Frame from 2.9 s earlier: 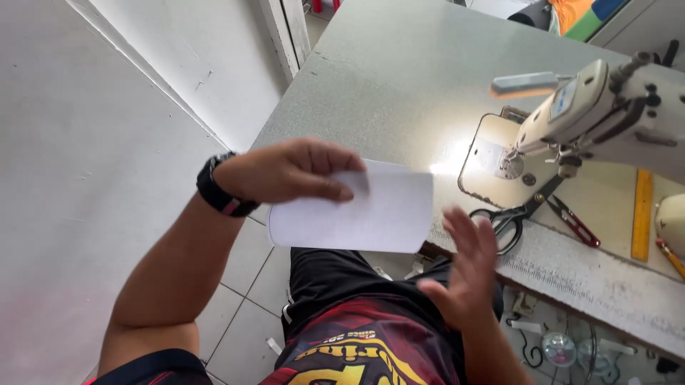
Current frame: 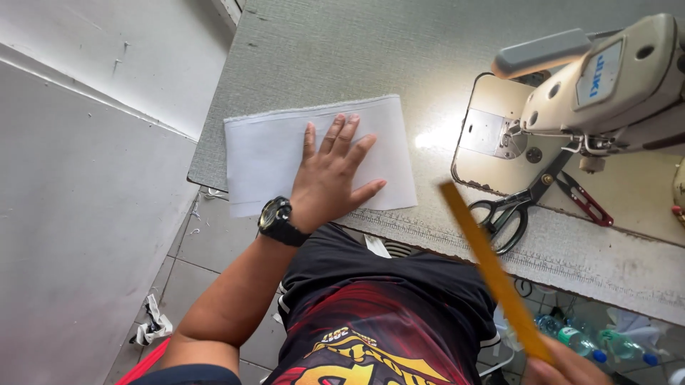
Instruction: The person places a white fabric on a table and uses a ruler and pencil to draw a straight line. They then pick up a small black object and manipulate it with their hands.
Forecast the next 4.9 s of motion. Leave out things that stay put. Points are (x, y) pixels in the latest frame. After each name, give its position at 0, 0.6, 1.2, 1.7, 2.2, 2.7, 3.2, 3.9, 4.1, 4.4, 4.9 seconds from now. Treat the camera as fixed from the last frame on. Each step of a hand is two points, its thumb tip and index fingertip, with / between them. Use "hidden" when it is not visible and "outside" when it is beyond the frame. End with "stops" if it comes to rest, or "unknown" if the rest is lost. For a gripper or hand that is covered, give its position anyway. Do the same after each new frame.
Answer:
yellow wooden ruler: (497, 276) (396, 211) (471, 227) (443, 242) (414, 258) (400, 234) (396, 213) (396, 211) (396, 211) (396, 211) (412, 203)
left hand: (382, 184)/(371, 139) (392, 180)/(384, 132) (377, 162)/(375, 132) (392, 173)/(384, 128) (384, 167)/(378, 126) (391, 174)/(382, 127) (392, 178)/(385, 127) stops
right hand: (530, 358)/(524, 329) (408, 275)/(398, 283) (508, 303)/(517, 282) (653, 349)/(661, 364) (418, 295)/(408, 294) (406, 278)/(395, 275) (401, 258)/(394, 270) (410, 275)/(399, 288) (410, 273)/(399, 287) (408, 275)/(397, 288) (489, 272)/(482, 267)

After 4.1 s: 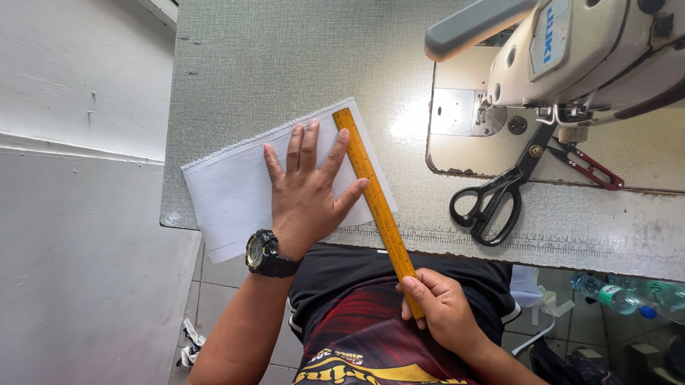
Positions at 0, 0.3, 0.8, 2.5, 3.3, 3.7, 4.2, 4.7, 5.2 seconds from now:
yellow pencil: outside outside outside hidden (497, 247) (445, 233) (429, 226) (420, 227) (374, 216)
left hand: (367, 183)/(346, 132) (366, 183)/(348, 133) (365, 183)/(349, 133) (381, 197)/(346, 134) (384, 194)/(351, 128) (383, 197)/(355, 133) (380, 195)/(350, 132) stops
right hand: (407, 279)/(399, 295) (405, 281)/(397, 295) (489, 269)/(482, 262) unknown

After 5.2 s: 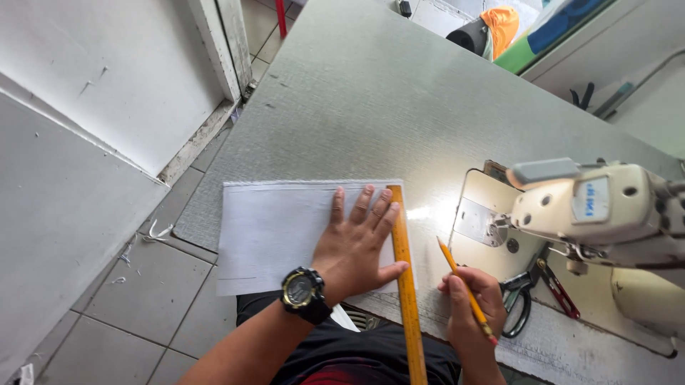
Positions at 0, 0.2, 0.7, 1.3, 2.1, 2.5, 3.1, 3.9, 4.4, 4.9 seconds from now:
yellow pencil: (466, 290) (456, 288) (453, 284) (468, 278) (474, 277) (458, 233) (446, 215) (443, 218) outside (441, 284)
left hand: (408, 268)/(396, 204) (406, 266)/(393, 203) (411, 272)/(396, 207) (410, 272)/(400, 206) (409, 268)/(402, 206) (412, 268)/(401, 207) (409, 266)/(399, 205) (409, 266)/(399, 205) (406, 265)/(398, 203) (402, 253)/(393, 201)
right hand: (452, 278)/(457, 271) (445, 274)/(443, 262) (446, 280)/(453, 256) (455, 277)/(462, 259) (467, 281)/(470, 263) (459, 236)/(454, 218) (454, 211)/(439, 205) (447, 217)/(435, 210) outside/(527, 372) (431, 300)/(429, 270)

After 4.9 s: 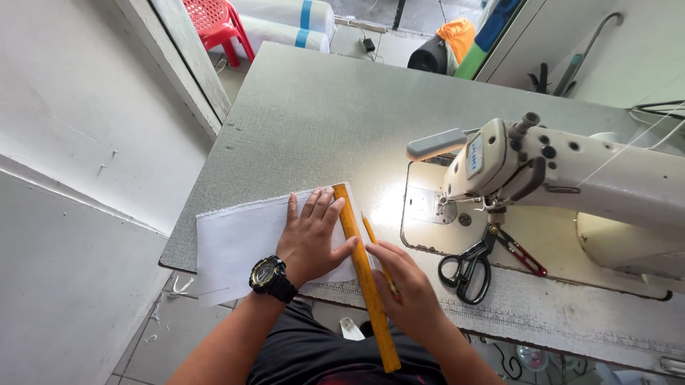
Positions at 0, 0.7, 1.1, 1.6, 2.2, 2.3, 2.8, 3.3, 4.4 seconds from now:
yellow wooden ruler: (365, 275) (318, 214) (326, 211) stops
yellow pencil: (381, 258) (371, 250) (396, 259) (327, 301) (361, 356) (367, 351) (361, 336) (365, 334) (351, 332)
red and black thread snips: (521, 253) (521, 253) (521, 253) (521, 253) (522, 254) (520, 251) (533, 276) (387, 344) (385, 348)
left hand: (358, 243)/(341, 200) (329, 182)/(316, 149) (351, 184)/(345, 172) (339, 268)/(356, 274) (368, 333)/(381, 331) (369, 331)/(381, 330) (368, 320)/(380, 320) (379, 342)/(389, 311) (373, 332)/(367, 336)
right hand: (374, 273)/(368, 248) (354, 279)/(363, 246) (374, 281)/(386, 254) (481, 296)/(489, 274) (531, 268)/(541, 253) (521, 263)/(535, 243) (522, 280)/(518, 275) (390, 361)/(389, 358) (378, 359)/(372, 342)

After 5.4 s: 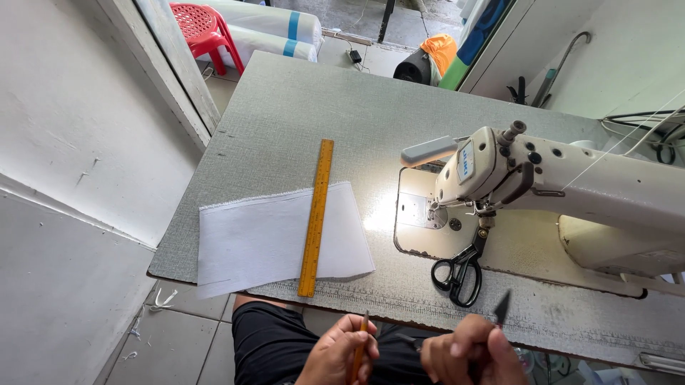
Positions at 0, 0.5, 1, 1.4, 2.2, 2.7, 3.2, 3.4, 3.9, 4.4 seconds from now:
yellow pencil: (359, 353) (346, 349) (352, 345) (350, 345) (351, 345) (350, 345) (348, 345) (351, 345) (353, 343) (358, 339)
red and black thread snips: (495, 324) (463, 324) (437, 324) (418, 324) (415, 321) (394, 337) (389, 332) (381, 337) (380, 332) (374, 331)
left hand: (369, 335)/(371, 331) (356, 320)/(372, 311) (360, 321)/(375, 314) (356, 322)/(371, 315) (357, 323)/(371, 316) (357, 325)/(371, 317) (356, 323)/(368, 312) (359, 325)/(371, 317) stops
right hand: (497, 334)/(453, 354) (420, 346)/(400, 336) (407, 331)/(394, 325) (406, 329)/(394, 318) (403, 327)/(396, 293) (385, 341)/(374, 323) (379, 338)/(380, 333) (371, 343)/(368, 338) (374, 338)/(373, 334) (376, 344)/(372, 333)

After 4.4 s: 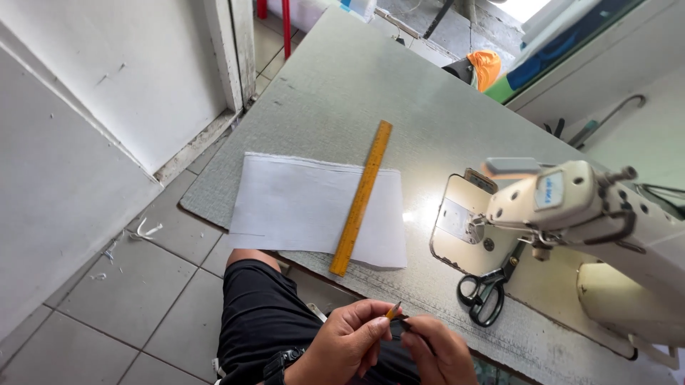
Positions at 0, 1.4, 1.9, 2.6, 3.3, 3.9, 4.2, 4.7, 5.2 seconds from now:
yellow pencil: (380, 328) (381, 325) (393, 319) (397, 317) (391, 314) stops
left hand: (386, 320)/(400, 314) (383, 318)/(396, 303) (398, 317)/(409, 300) (398, 322)/(409, 298) (393, 317)/(401, 297) (386, 322)/(393, 305) stops
right hand: (404, 338)/(400, 327) (412, 326)/(407, 319) (425, 334)/(418, 326) (418, 329)/(415, 327) (408, 324)/(407, 334) (403, 330)/(404, 340) (404, 331)/(406, 343) (404, 328)/(402, 332) (401, 330)/(401, 339)

